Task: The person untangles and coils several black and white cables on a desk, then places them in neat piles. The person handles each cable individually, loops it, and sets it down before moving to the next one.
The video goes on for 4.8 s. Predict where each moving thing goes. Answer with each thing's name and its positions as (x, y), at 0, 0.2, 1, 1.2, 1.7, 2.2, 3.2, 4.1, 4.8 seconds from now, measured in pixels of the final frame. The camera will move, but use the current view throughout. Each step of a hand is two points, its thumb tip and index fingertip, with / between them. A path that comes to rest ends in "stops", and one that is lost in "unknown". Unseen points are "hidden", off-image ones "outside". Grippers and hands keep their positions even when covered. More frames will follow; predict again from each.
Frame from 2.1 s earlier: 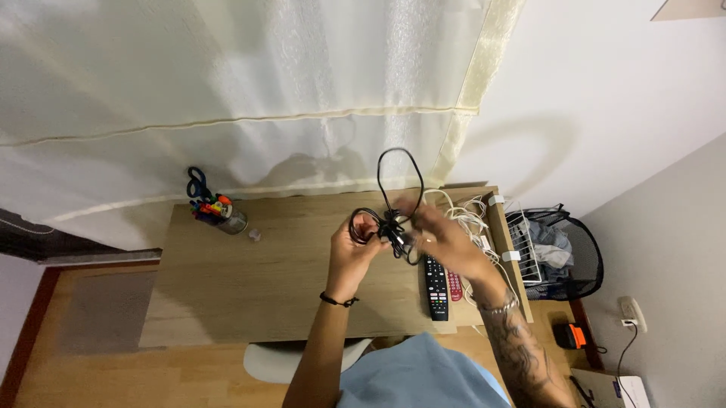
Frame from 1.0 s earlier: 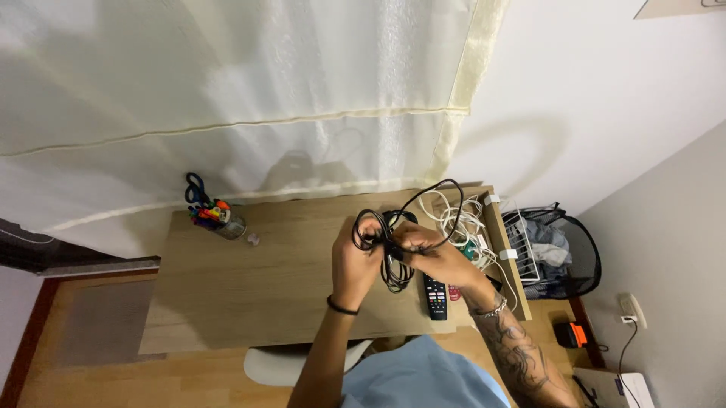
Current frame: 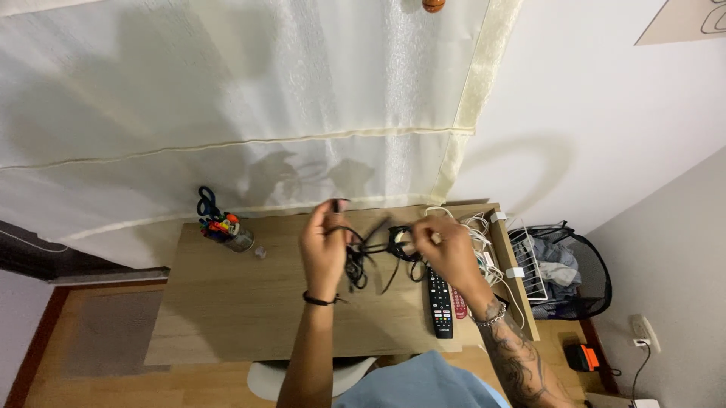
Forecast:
long black cable: (358, 252) (343, 249) (464, 210) (456, 208) (408, 248) (383, 244) (367, 265) (339, 215) (389, 264)
left hand: (341, 211)/(343, 204) (324, 206)/(333, 202) (268, 220)/(274, 217) (246, 225)/(249, 225) (380, 246)/(377, 215) (372, 220)/(381, 226) (318, 211)/(329, 216) (300, 224)/(303, 209) (371, 223)/(381, 205)
right hand: (412, 236)/(409, 238) (410, 226)/(412, 203) (511, 203)/(505, 190) (513, 196)/(507, 185) (425, 219)/(420, 206) (396, 260)/(399, 230) (449, 242)/(429, 234) (519, 194)/(511, 172) (408, 215)/(398, 217)

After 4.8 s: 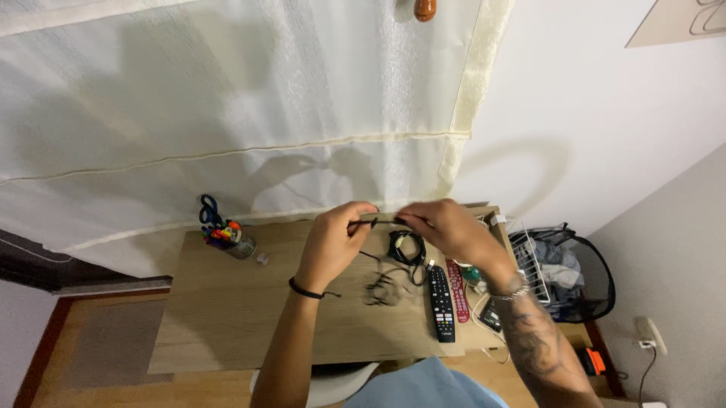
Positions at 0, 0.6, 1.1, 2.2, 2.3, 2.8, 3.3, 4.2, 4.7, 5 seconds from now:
long black cable: (383, 266) (378, 228) (374, 210) (357, 217) (360, 226) (401, 238) (377, 216) (404, 214) (406, 232) (404, 223)
left hand: (366, 226)/(374, 209) (356, 226)/(378, 212) (372, 214)/(383, 178) (214, 256)/(214, 252) (252, 257)/(252, 243) (387, 240)/(386, 209) (355, 229)/(363, 224) (365, 232)/(375, 225) (397, 228)/(406, 224) (371, 230)/(384, 229)
right hand: (401, 217)/(391, 219) (550, 185)/(545, 163) (402, 218)/(389, 209) (548, 184)/(543, 179) (501, 191)/(492, 184) (404, 218)/(394, 218) (492, 193)/(486, 193) (488, 186)/(472, 194) (408, 234)/(405, 223) (431, 227)/(417, 218)

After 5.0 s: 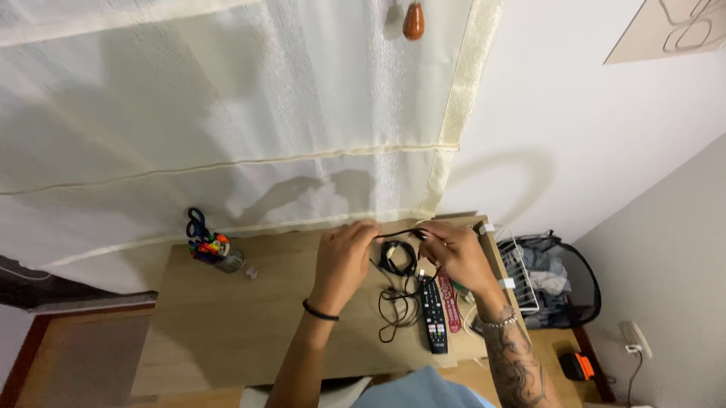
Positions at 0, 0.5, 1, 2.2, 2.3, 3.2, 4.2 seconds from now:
long black cable: (397, 233) (389, 226) (390, 253) (394, 224) (394, 220) (382, 225) (343, 260)
left hand: (365, 241)/(378, 240) (365, 242)/(377, 241) (395, 254)/(396, 241) (371, 243)/(377, 228) (349, 242)/(358, 231) (363, 229)/(375, 212) (321, 218)/(329, 207)
right hand: (425, 237)/(410, 228) (448, 216)/(435, 213) (406, 240)/(398, 233) (448, 212)/(439, 211) (489, 200)/(478, 199) (420, 234)/(408, 225) (456, 232)/(442, 204)

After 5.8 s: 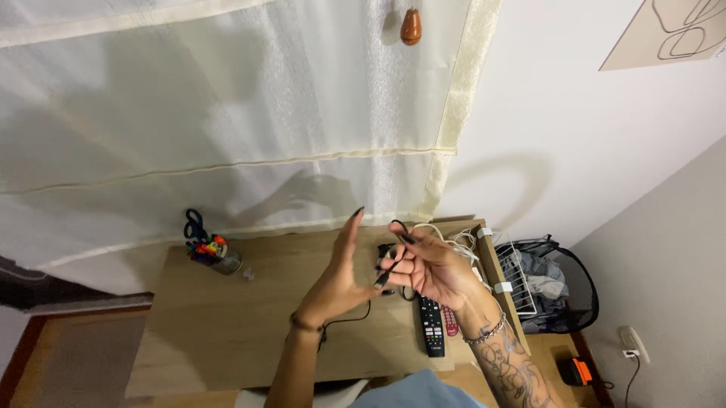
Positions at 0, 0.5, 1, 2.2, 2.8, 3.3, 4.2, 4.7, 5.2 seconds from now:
long black cable: (388, 270) (432, 265) (380, 265) (393, 253) (443, 238) (407, 246) (409, 234) (433, 218) (410, 224)
left hand: (389, 281)/(360, 214) (418, 309)/(435, 292) (385, 251)/(389, 244) (374, 234)/(381, 225) (418, 290)/(416, 297) (398, 215)/(401, 216) (401, 264)/(401, 258) (404, 242)/(402, 253) (388, 261)/(385, 259)
right hand: (406, 241)/(391, 228) (435, 209)/(426, 176) (409, 263)/(379, 240) (407, 247)/(395, 264) (480, 176)/(448, 146) (439, 220)/(380, 235) (432, 225)/(376, 215) (487, 184)/(400, 182) (395, 235)/(383, 190)

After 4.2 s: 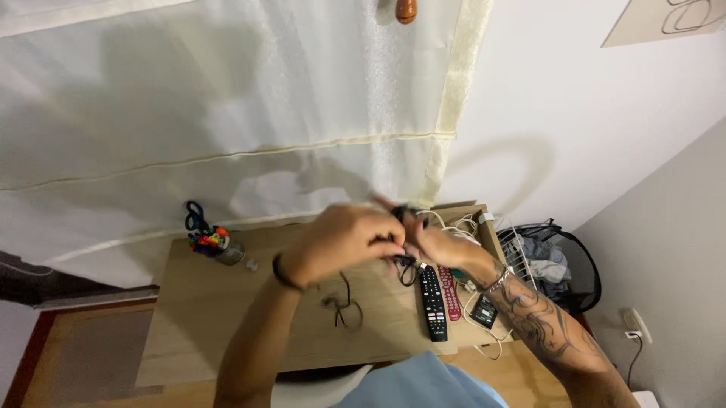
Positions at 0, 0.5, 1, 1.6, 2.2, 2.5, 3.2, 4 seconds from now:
long black cable: (404, 221) (429, 205) (405, 211) (436, 223) (409, 252) (451, 208) (407, 249) (412, 243)
left hand: (397, 251)/(396, 245) (401, 230)/(399, 241) (384, 249)/(381, 247) (393, 244)/(395, 248) (394, 222)/(394, 224) (416, 253)/(420, 260) (394, 219)/(394, 219) (396, 249)/(402, 240)
right hand: (426, 211)/(372, 204) (481, 169)/(394, 170) (390, 223)/(378, 178) (522, 202)/(388, 193) (411, 245)/(381, 278) (471, 186)/(411, 197) (438, 228)/(382, 280) (402, 262)/(404, 282)

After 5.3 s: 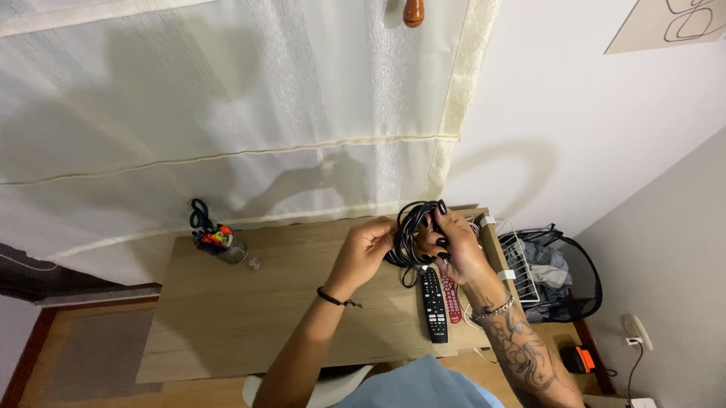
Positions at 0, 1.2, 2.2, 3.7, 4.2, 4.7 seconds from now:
long black cable: (415, 230) (423, 234) (404, 228) (412, 218) (403, 222) (378, 218)
left hand: (400, 233)/(410, 233) (373, 249)/(387, 243) (403, 236)/(406, 218) (385, 237)/(384, 214) (389, 229)/(394, 201) (360, 208)/(365, 189)
right hand: (438, 206)/(425, 222) (442, 212)/(429, 222) (424, 222)/(413, 218) (428, 213)/(422, 204) (414, 219)/(409, 202) (423, 241)/(411, 222)

